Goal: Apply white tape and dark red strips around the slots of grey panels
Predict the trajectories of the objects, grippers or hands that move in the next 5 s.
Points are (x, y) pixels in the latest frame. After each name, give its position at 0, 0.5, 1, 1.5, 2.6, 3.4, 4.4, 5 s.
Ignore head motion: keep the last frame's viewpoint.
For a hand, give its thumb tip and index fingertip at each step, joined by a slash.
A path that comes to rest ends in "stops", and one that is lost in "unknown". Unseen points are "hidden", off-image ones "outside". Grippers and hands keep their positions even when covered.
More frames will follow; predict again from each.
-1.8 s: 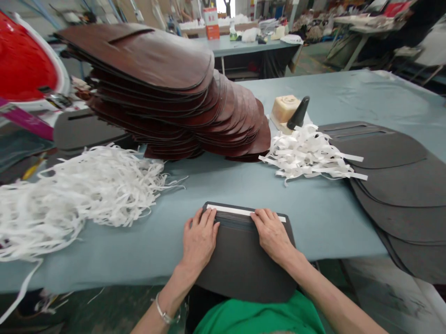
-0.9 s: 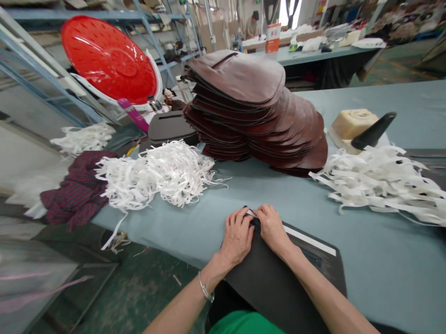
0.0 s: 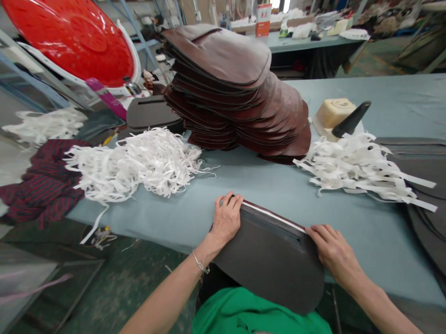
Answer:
dark grey slotted panel: (268, 254) (266, 250) (264, 242) (257, 240) stops
white tape strip: hidden hidden hidden (207, 169) (267, 211) (259, 220) stops
left hand: (238, 209)/(244, 198) (252, 217)/(259, 206) (220, 182)/(222, 174) (218, 179)/(221, 179) (205, 183)/(208, 168) (231, 212)/(229, 216) (221, 210)/(221, 213) (228, 221)/(230, 212)
right hand: (318, 238)/(306, 232) (270, 216)/(265, 213) (258, 201)/(260, 204) (229, 181)/(220, 171) (291, 230)/(286, 229) (293, 230)/(292, 233) (287, 227)/(291, 231) (291, 226)/(291, 234)

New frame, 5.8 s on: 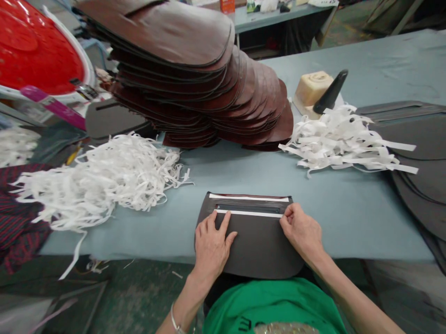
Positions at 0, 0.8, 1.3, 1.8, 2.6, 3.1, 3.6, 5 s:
dark grey slotted panel: (251, 236) (244, 240) (235, 229) (237, 233) stops
white tape strip: (249, 213) (238, 213) (231, 205) (250, 212) (228, 205) (250, 212) (237, 207) (239, 210)
left hand: (232, 231)/(229, 212) (209, 214)/(204, 204) (201, 196)/(193, 183) (208, 206)/(205, 199) (209, 209)/(214, 198) (214, 210)/(218, 201) (213, 210)/(219, 201) (231, 221)/(226, 202)
right hand: (285, 215)/(287, 217) (268, 212)/(268, 211) (251, 213)/(252, 210) (223, 202)/(221, 201) (235, 208)/(229, 204) (227, 211)/(224, 210) (265, 222)/(258, 215) (274, 231)/(264, 220)

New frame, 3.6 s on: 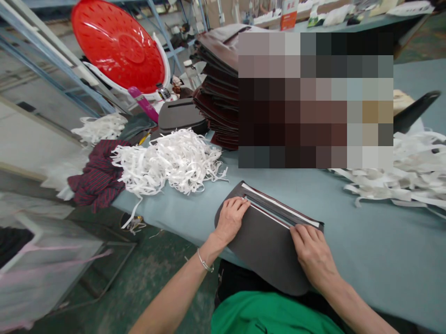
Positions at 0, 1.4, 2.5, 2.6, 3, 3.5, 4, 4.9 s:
white tape strip: (269, 214) (271, 218) (272, 218) (271, 219) (272, 219) (271, 221) (258, 206) (263, 211)
left hand: (245, 211)/(252, 204) (261, 225)/(259, 206) (243, 208)/(249, 199) (243, 208)/(249, 199) (250, 214)/(254, 204) (265, 234)/(266, 210) (250, 199)/(255, 195) (252, 193)/(256, 181)
right hand: (297, 238)/(290, 229) (306, 251)/(296, 236) (306, 247)/(295, 233) (306, 247)/(295, 234) (305, 248)/(295, 234) (296, 251)/(287, 243) (268, 198)/(264, 190) (253, 189)/(253, 183)

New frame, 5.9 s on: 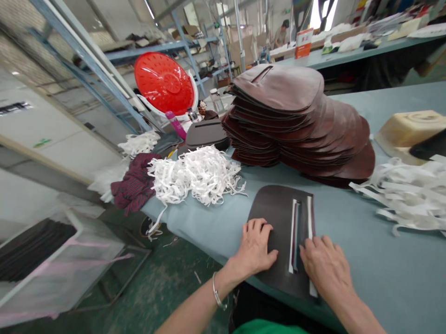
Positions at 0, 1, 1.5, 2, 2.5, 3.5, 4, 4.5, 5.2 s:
dark grey slotted panel: (281, 239) (302, 231) (302, 231) (302, 231) (302, 231) (302, 231) (297, 226) stops
white tape strip: hidden (239, 197) (266, 219) (278, 222) (290, 224) (316, 247) (305, 240) (294, 250) (288, 240)
left hand: (278, 256)/(275, 234) (239, 199)/(242, 196) (232, 195)/(234, 189) (246, 208)/(248, 202) (285, 221)/(287, 225) (229, 180)/(228, 177) (255, 227)/(259, 218) (274, 238)/(277, 244) (253, 229)/(253, 231)
right hand: (303, 244)/(306, 249) (247, 193)/(244, 187) (281, 224)/(283, 230) (297, 233)/(299, 241) (297, 226)/(297, 232) (320, 234)/(324, 242) (305, 238)/(306, 244) (314, 255)/(309, 259) (325, 255)/(329, 260)

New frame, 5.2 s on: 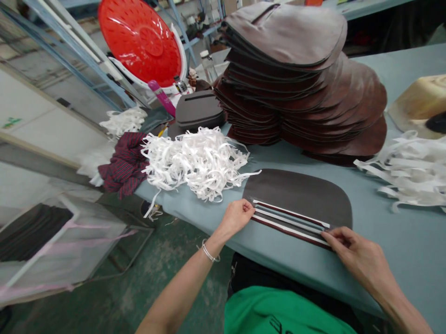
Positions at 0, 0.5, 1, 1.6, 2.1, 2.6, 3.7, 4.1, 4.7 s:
dark grey slotted panel: (298, 206) (298, 206) (298, 206) (298, 206) (298, 202) (308, 200) (308, 207) (307, 203) (307, 208)
white tape strip: (288, 220) (289, 221) (288, 220) (290, 221) (287, 217) (286, 210) (305, 223) (291, 216) (304, 225)
left hand: (253, 210)/(253, 212) (250, 209)/(251, 211) (251, 208)/(253, 207) (269, 234)/(273, 215) (268, 226)/(275, 211) (271, 210)/(271, 197) (265, 207)/(269, 194) stops
right hand: (325, 234)/(328, 238) (327, 236)/(329, 240) (326, 234)/(330, 239) (334, 238)/(333, 241) (319, 232)/(311, 226) (310, 218)/(309, 222) (271, 205)/(267, 203) (319, 241)/(311, 231) (275, 207)/(270, 202)

